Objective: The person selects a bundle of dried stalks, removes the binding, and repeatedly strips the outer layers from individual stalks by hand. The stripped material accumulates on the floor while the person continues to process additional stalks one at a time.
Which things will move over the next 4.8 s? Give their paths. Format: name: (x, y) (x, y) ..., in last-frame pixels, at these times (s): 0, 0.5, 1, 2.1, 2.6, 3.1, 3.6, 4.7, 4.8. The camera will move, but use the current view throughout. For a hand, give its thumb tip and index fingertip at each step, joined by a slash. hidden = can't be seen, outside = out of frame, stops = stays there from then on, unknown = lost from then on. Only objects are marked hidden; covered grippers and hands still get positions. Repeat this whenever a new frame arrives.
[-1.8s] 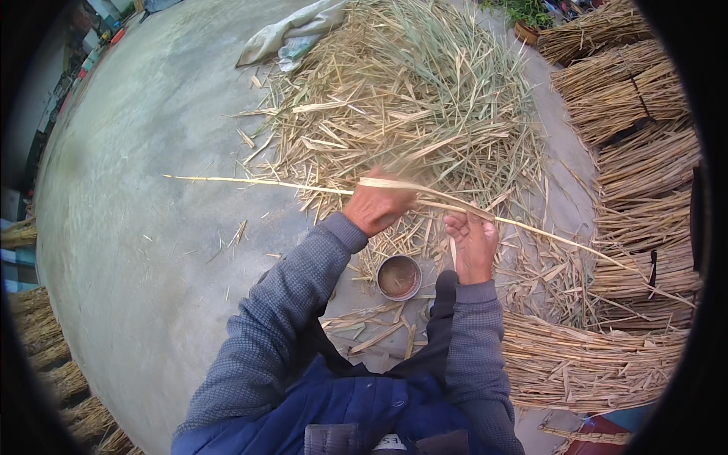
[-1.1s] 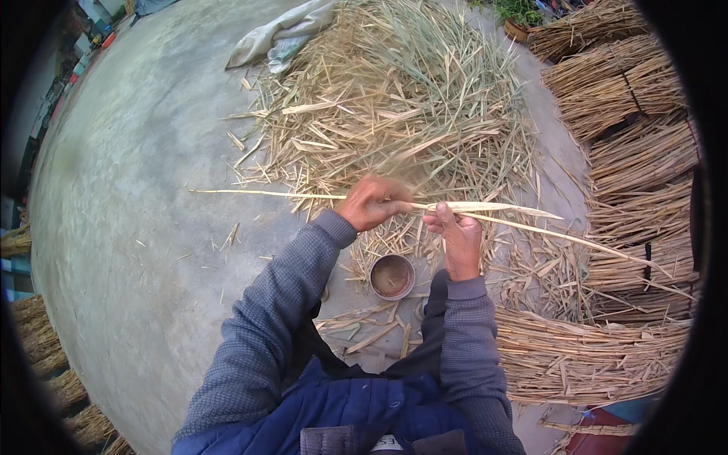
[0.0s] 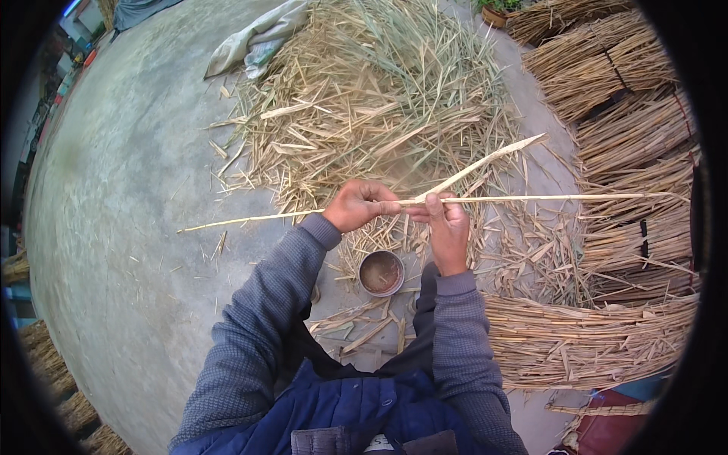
long pale yellow stalk: (416, 202) (412, 201) (410, 199) (417, 201) (418, 198) (389, 198) (391, 202) (366, 201) (367, 200)
left hand: (398, 208)/(395, 207) (374, 203)/(374, 196) (378, 200)/(376, 197) (344, 177)/(344, 179) (386, 205)/(379, 196) (396, 208)/(391, 198) (321, 145)/(322, 147) (410, 208)/(404, 200) (410, 207)/(404, 199)
right hand: (434, 194)/(426, 200) (448, 189)/(439, 196) (450, 188)/(443, 196) (448, 199)/(443, 196) (442, 193)/(436, 195) (439, 195)/(434, 193) (448, 197)/(445, 198) (442, 194)/(438, 195) (442, 193)/(437, 196)

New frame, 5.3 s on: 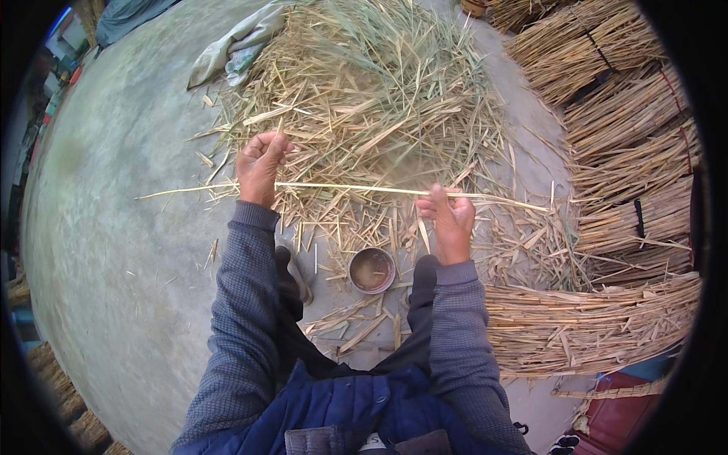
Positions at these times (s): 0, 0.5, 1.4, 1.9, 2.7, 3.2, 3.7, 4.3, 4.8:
long pale yellow stalk: (353, 188) (335, 190) (328, 205) (325, 214) (325, 195) (360, 195) (372, 200) (383, 201) (380, 196)
left hand: (286, 138)/(286, 139) (361, 197)/(354, 191) (389, 205)/(385, 203) (379, 202)/(379, 200) (366, 199)/(360, 196) (367, 208)/(363, 200) (389, 196)/(385, 194) (371, 186)/(362, 176) (373, 181)/(370, 179)
right hand: (439, 184)/(435, 191) (431, 183)/(427, 188) (416, 193)/(411, 193) (406, 201)/(406, 199) (425, 198)/(418, 183) (428, 193)/(423, 189) (414, 198)/(410, 194) (424, 189)/(423, 191) (423, 184)/(419, 190)

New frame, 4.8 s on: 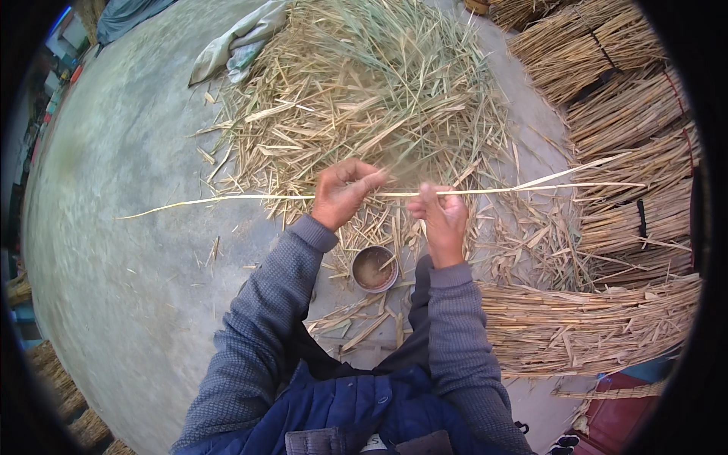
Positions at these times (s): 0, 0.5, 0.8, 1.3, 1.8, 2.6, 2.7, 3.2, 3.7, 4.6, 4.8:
long pale yellow stalk: (384, 195) (382, 198) (360, 189) (358, 196) (355, 196) (358, 192) (349, 187) (350, 196) (353, 200) (327, 184) (319, 190)
left hand: (378, 179)/(375, 177) (401, 199)/(393, 192) (351, 193)/(342, 190) (337, 200)/(332, 197) (383, 197)/(378, 193) (382, 196)/(374, 192) (372, 192)/(363, 189) (395, 200)/(390, 195) (348, 156)/(346, 157) (376, 196)/(369, 187) (396, 203)/(394, 195)
right hand: (428, 182)/(424, 189) (420, 186)/(418, 188) (456, 182)/(452, 181) (442, 187)/(437, 186) (432, 185)/(426, 188) (434, 188)/(430, 186) (440, 187)/(436, 185) (425, 193)/(422, 190) (426, 198)/(423, 196) (437, 191)/(432, 191) (427, 193)/(419, 195)

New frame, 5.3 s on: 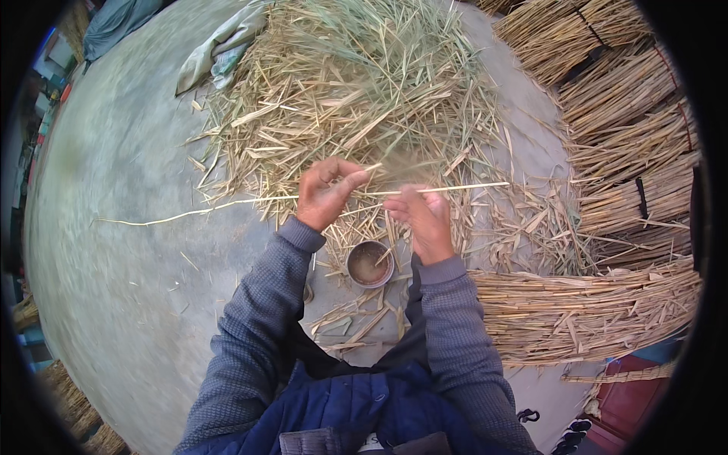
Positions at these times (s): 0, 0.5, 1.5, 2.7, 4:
long pale yellow stalk: (309, 197) (286, 192) (151, 255) (172, 305) (151, 318)
left hand: (359, 178)/(355, 176) (343, 191)/(337, 184) (316, 216)/(305, 211) (217, 314)/(214, 315) (280, 304)/(279, 307)
right hand: (409, 184)/(403, 188) (421, 179)/(417, 182) (446, 152)/(453, 153) (374, 264)/(376, 257) (538, 258)/(540, 258)

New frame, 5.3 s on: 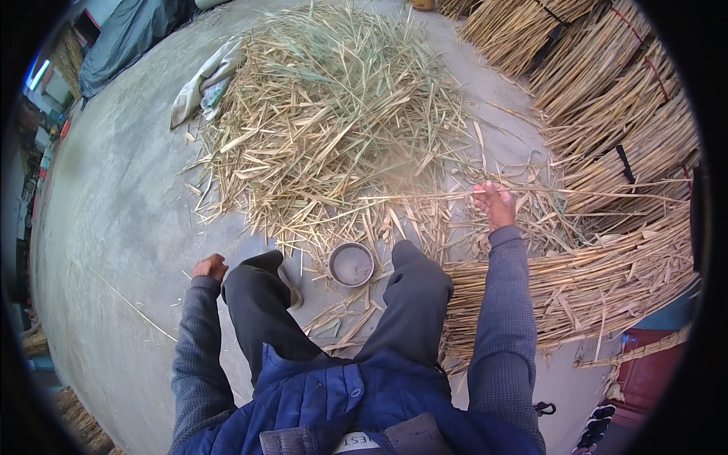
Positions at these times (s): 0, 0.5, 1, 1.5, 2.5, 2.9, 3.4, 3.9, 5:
long tan dried stalk: (506, 191) (420, 162) (421, 165) (388, 164) (411, 168) (411, 167) (397, 166) (370, 169) (373, 169)
left hand: (226, 267)/(222, 261) (329, 189)/(324, 173) (302, 163)/(303, 162) (337, 179)/(333, 174) (335, 159)/(336, 154) (333, 169)/(327, 158) (269, 183)/(266, 180) (323, 180)/(319, 173) (288, 177)/(282, 174)
right hand: (488, 181)/(484, 184) (394, 153)/(391, 162) (385, 157)/(381, 167) (390, 151)/(388, 164) (382, 159)/(380, 167) (379, 160)/(377, 169) (397, 156)/(394, 159) (381, 155)/(378, 166) (389, 160)/(386, 167)

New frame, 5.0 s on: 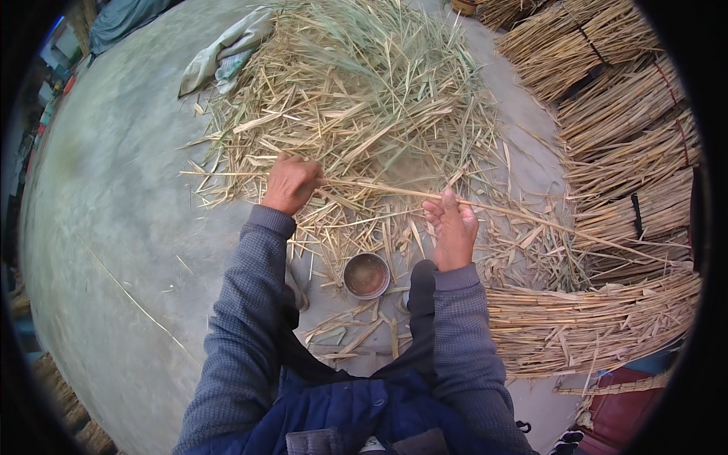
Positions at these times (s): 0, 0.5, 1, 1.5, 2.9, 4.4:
long tan dried stalk: (427, 196) (413, 200) (413, 205) (408, 192) (402, 200) (400, 192)
left hand: (324, 184)/(317, 180) (366, 204)/(363, 201) (333, 170)/(324, 156) (313, 187)/(307, 183) (370, 199)/(366, 186) (342, 200)/(331, 193)
right hand: (449, 191)/(439, 195) (437, 196)/(429, 196) (424, 199)/(418, 198) (444, 191)/(437, 192) (406, 195)/(398, 201) (437, 183)/(431, 185)

